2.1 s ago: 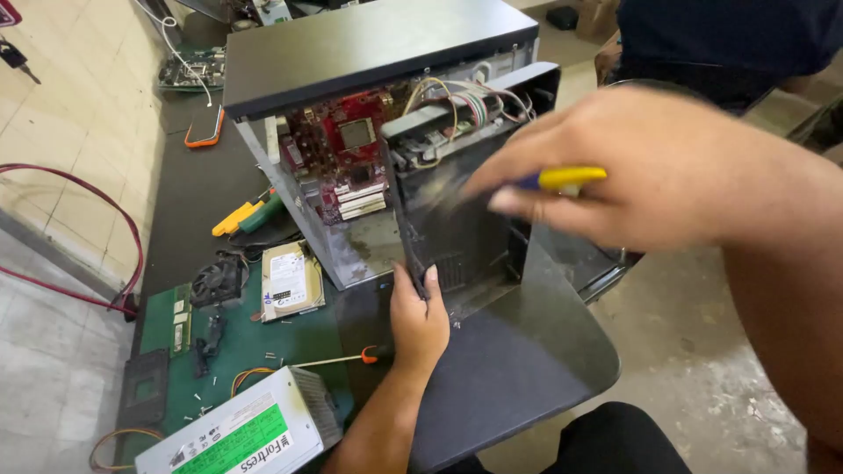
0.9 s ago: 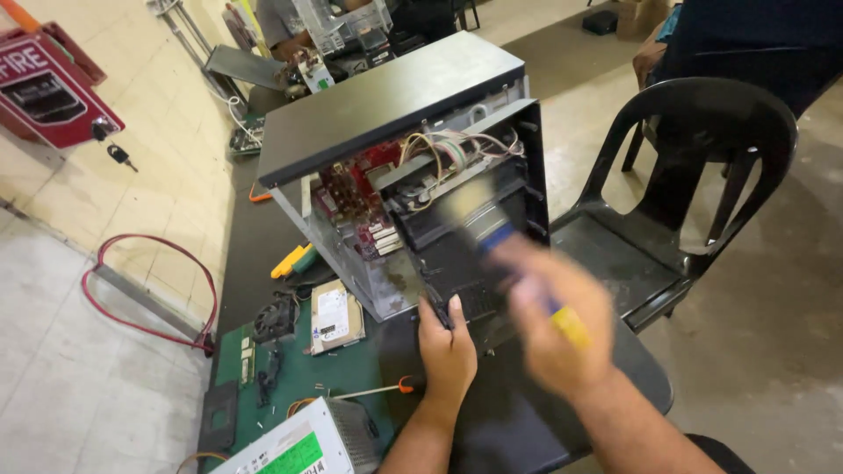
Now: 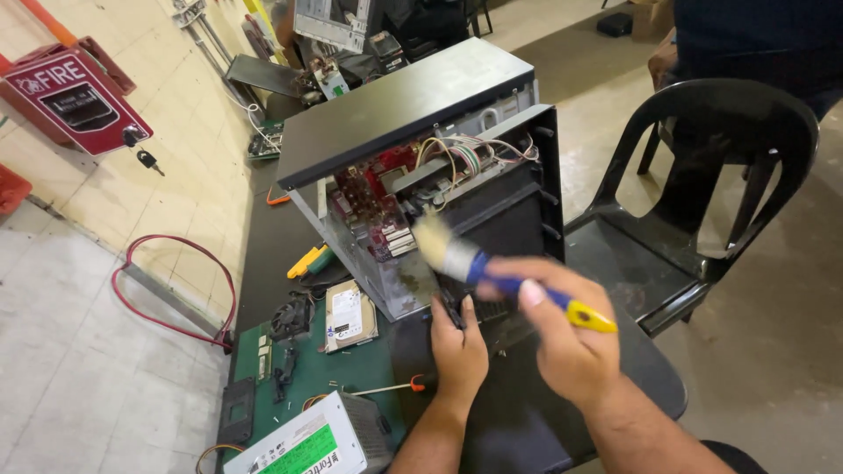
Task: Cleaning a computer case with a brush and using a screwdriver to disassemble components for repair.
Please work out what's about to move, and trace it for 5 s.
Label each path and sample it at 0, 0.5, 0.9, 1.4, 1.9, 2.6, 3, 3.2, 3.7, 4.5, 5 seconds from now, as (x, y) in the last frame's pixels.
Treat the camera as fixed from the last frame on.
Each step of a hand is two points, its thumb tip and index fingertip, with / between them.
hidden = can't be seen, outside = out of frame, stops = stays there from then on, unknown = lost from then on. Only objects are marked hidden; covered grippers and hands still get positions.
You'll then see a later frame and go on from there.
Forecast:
blue and yellow paintbrush: (503, 278) (469, 230) (463, 230) (526, 234) (485, 233) (493, 231) (478, 242) (468, 251) (483, 271) (524, 300) (508, 301)
black computer case front panel with wires: (485, 217) (498, 202) (499, 201) (496, 226) (484, 215) (485, 213) (491, 213) (493, 209) (493, 216) (497, 226) (494, 227)
right hand: (525, 286)/(492, 269) (451, 227)/(454, 212) (443, 224)/(442, 216) (508, 218)/(509, 226) (469, 212)/(467, 209) (478, 224)/(477, 212) (469, 236)/(470, 228) (441, 227)/(444, 221) (460, 247)/(459, 242) (567, 331)/(524, 304) (525, 318)/(500, 301)

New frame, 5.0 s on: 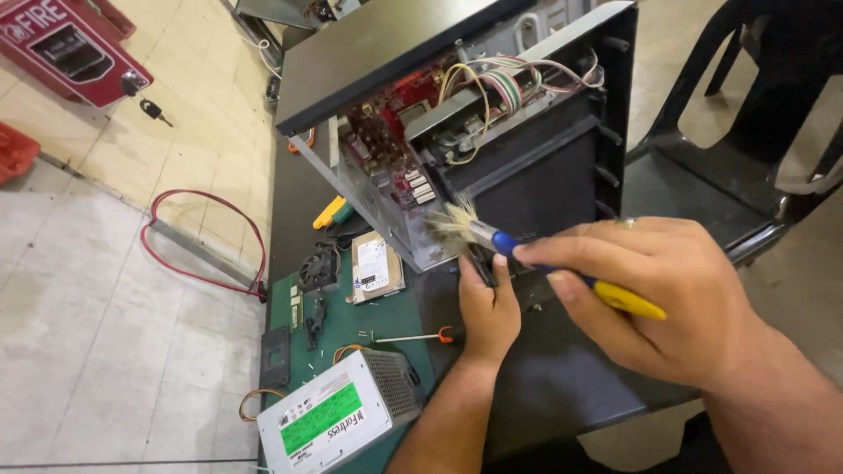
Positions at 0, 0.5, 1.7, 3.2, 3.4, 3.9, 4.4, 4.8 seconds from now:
blue and yellow paintbrush: (537, 258) (556, 240) (589, 209) (600, 244) (595, 240) (589, 238) (588, 270) (573, 272)
black computer case front panel with wires: (527, 165) (516, 158) (489, 152) (483, 157) (490, 158) (500, 166) stops
left hand: (497, 257)/(480, 236) (500, 256)/(472, 230) (493, 274)/(478, 250) (492, 265)/(487, 256) (499, 259)/(476, 237) (501, 254)/(486, 240) (502, 257)/(482, 240) (520, 255)/(498, 243)
right hand: (559, 278)/(528, 257) (566, 252)/(534, 241) (584, 199)/(561, 212) (625, 218)/(582, 243) (624, 227)/(578, 240) (615, 239)/(570, 232) (609, 274)/(579, 265) (590, 256)/(559, 274)

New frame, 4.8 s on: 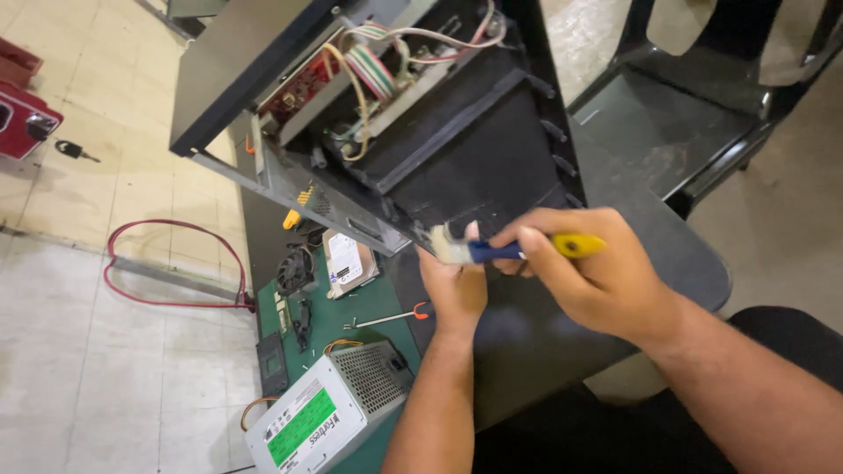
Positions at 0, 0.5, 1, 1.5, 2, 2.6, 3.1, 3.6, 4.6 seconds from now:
blue and yellow paintbrush: (504, 249) (475, 224) (479, 221) (479, 232) (503, 246) (566, 183) (539, 248) (568, 192) (580, 241)
black computer case front panel with wires: (441, 138) (443, 141) (441, 138) (438, 136) (439, 139) (446, 134) (454, 130) (479, 141) (488, 126)
right hand: (515, 231)/(495, 252) (469, 200)/(503, 234) (477, 193)/(506, 225) (470, 213)/(501, 238) (503, 239)/(492, 248) (589, 235)/(570, 196) (564, 281)/(546, 260) (611, 234)/(571, 207) (622, 263)/(577, 250)

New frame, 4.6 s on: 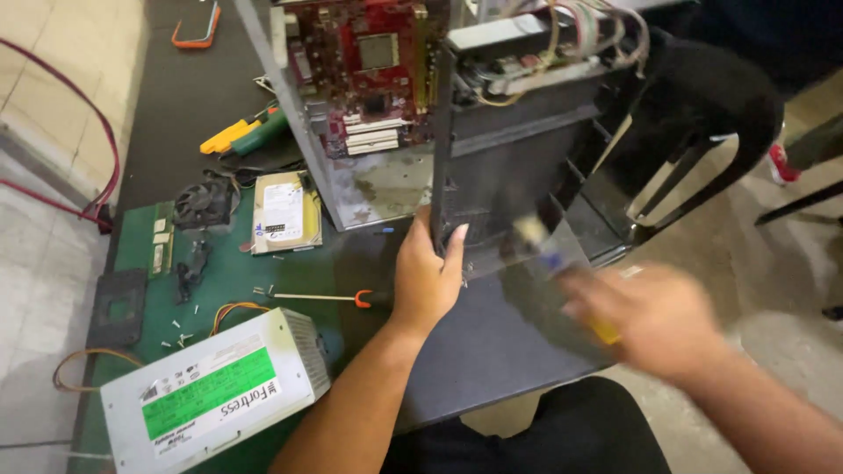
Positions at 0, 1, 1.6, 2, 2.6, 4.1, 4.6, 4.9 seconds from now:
blue and yellow paintbrush: (560, 273) (519, 290) (568, 238) (571, 245) (581, 269) (561, 266) (604, 212) (697, 229)
black computer case front panel with wires: (527, 145) (498, 144) (482, 137) (448, 129) (416, 131) (518, 151) (526, 148) (533, 161)
left hand: (460, 228)/(442, 207) (435, 232)/(427, 191) (434, 239)/(439, 206) (394, 238)/(400, 212) (380, 247)/(382, 229) (441, 231)/(445, 197) (444, 231)/(448, 206) (457, 233)/(451, 209)
right hand: (584, 302)/(559, 279) (533, 333)/(517, 307) (595, 278)/(572, 249) (598, 271)/(563, 250) (597, 277)/(572, 265) (588, 304)/(567, 287) (632, 268)/(622, 261) (754, 274)/(715, 235)

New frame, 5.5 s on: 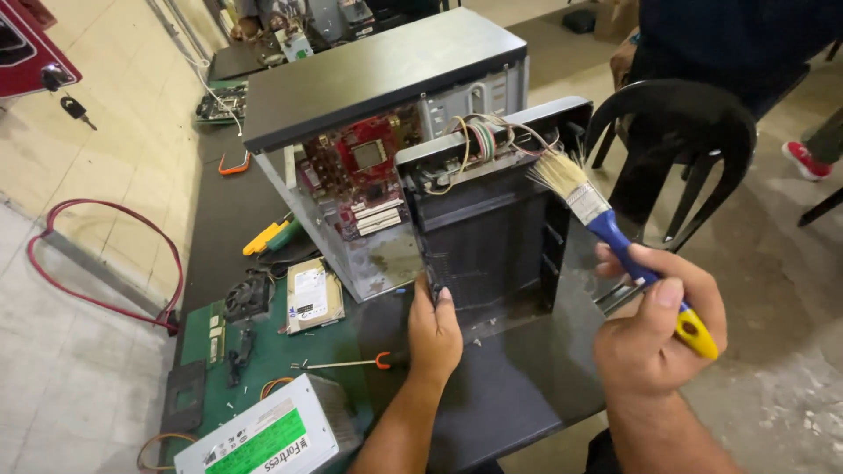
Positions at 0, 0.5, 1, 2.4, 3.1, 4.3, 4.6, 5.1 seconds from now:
blue and yellow paintbrush: (619, 246) (578, 200) (582, 160) (571, 212) (448, 254) (457, 172) (519, 122) (593, 111)
black computer case front panel with wires: (487, 217) (489, 219) (496, 220) (485, 213) (488, 202) (478, 232) (488, 222) (491, 225)
right hand: (669, 278)/(637, 258) (585, 218)/(582, 200) (627, 135)/(574, 149) (603, 244)/(571, 211) (469, 307)/(450, 266) (443, 196)/(424, 153) (500, 120)/(466, 120) (610, 135)/(571, 110)

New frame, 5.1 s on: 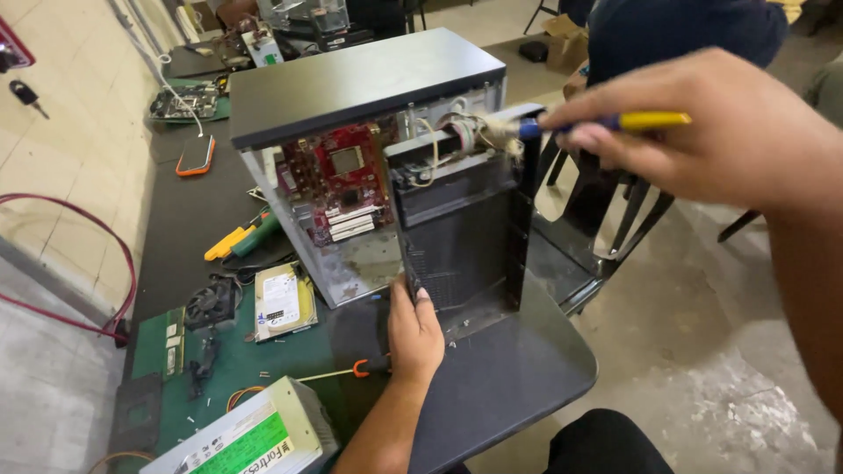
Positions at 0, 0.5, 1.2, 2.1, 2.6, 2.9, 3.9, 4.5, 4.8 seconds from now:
blue and yellow paintbrush: (566, 125) (585, 134) (598, 184) (584, 139) (604, 49) (575, 162) (580, 310) (588, 315) (530, 274)
black computer case front panel with wires: (464, 230) (458, 229) (461, 229) (463, 230) (471, 227) (472, 230) (485, 230) (474, 234) (464, 232)
left hand: (419, 294)/(413, 272) (418, 294)/(409, 272) (418, 294)/(412, 275) (419, 294)/(411, 273) (420, 294)/(417, 278) (421, 294)/(417, 278) (423, 297)/(427, 283) (422, 299)/(420, 279) (422, 301)/(406, 280)
right hand: (581, 146)/(547, 123) (582, 151)/(569, 129) (625, 179)/(594, 171) (584, 151)/(579, 131) (590, 63)/(570, 35) (566, 170)/(548, 154) (632, 326)/(594, 307) (616, 356)/(610, 321) (555, 318)/(536, 296)

